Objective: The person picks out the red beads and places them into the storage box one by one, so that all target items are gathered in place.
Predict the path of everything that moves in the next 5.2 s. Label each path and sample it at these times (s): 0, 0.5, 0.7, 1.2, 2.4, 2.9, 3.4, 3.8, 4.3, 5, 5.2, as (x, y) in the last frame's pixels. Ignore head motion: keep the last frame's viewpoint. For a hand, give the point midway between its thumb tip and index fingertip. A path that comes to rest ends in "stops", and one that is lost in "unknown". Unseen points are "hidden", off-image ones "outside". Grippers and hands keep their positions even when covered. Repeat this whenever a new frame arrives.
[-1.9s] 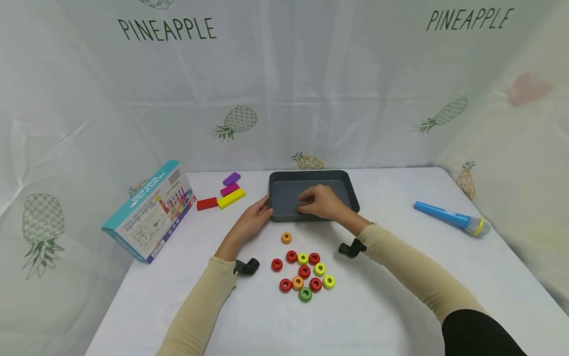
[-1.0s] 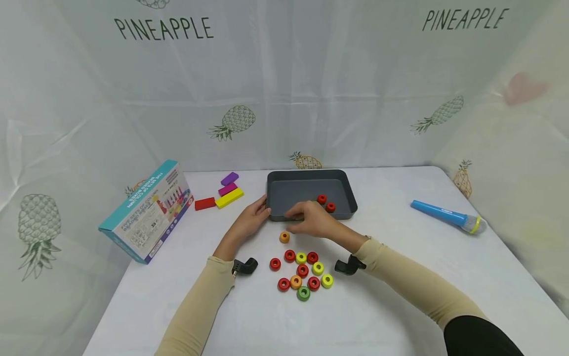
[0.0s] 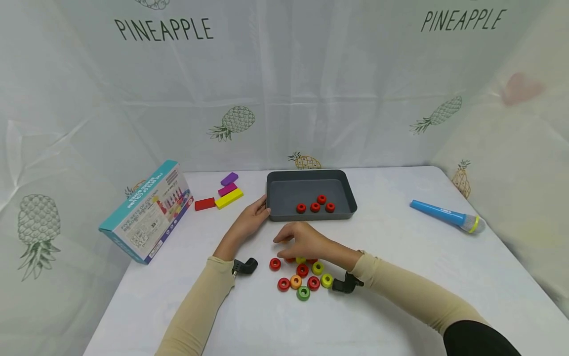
red ring bead: (275, 264) (275, 264) (275, 264) (275, 263) (277, 253) (278, 243) (280, 233) (281, 224) (282, 216) (284, 210) (284, 208)
right hand: (276, 252) (272, 262) (272, 267) (272, 270) (275, 258) (277, 247) (278, 237) (280, 228) (281, 220) (283, 213) (283, 212)

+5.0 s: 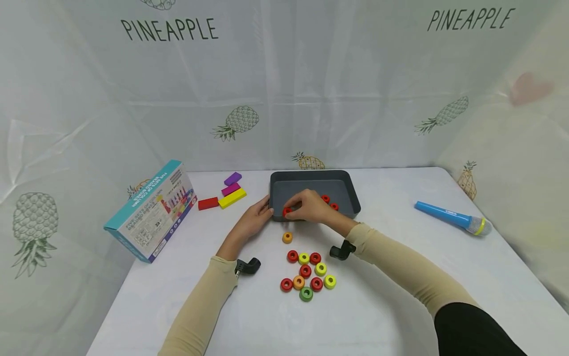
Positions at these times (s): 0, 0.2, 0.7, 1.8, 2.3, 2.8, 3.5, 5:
right hand: (286, 214) (287, 212) (290, 207) (290, 210) (290, 208) (293, 202) (289, 218) (290, 261)

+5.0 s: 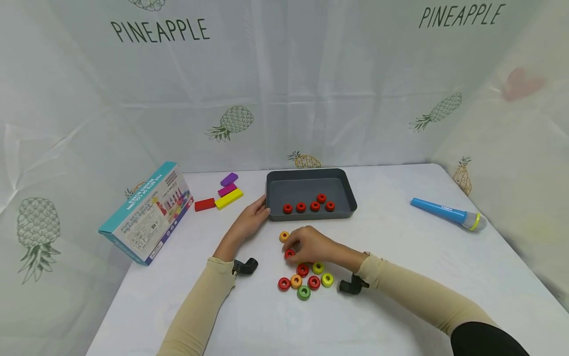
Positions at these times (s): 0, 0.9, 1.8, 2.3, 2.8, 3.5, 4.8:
red ring bead: (290, 254) (290, 251) (288, 239) (288, 232) (288, 222) (288, 210) (291, 198)
right hand: (286, 260) (287, 259) (285, 246) (284, 238) (285, 227) (285, 215) (290, 198)

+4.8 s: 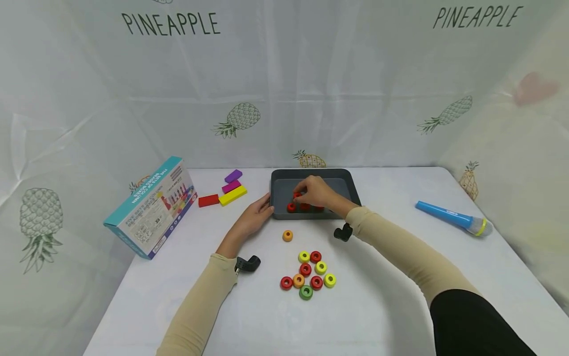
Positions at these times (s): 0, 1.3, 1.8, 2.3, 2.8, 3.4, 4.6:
right hand: (295, 197) (295, 201) (296, 199) (298, 198) (301, 198) (305, 206) (314, 250)

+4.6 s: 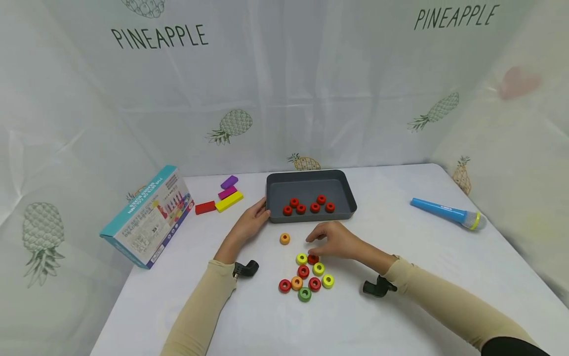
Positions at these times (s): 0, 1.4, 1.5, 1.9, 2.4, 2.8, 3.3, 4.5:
red ring bead: (313, 258) (313, 257) (313, 255) (313, 252) (311, 247) (310, 238) (310, 223) (310, 203)
right hand: (309, 251) (311, 262) (311, 262) (311, 258) (311, 253) (310, 242) (310, 227) (310, 207)

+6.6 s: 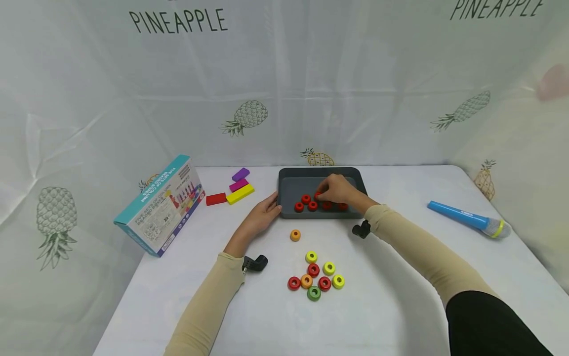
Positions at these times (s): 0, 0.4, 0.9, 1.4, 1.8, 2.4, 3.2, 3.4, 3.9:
right hand: (319, 197) (319, 197) (322, 192) (324, 193) (321, 200) (310, 219) (293, 263) (291, 275) (293, 289)

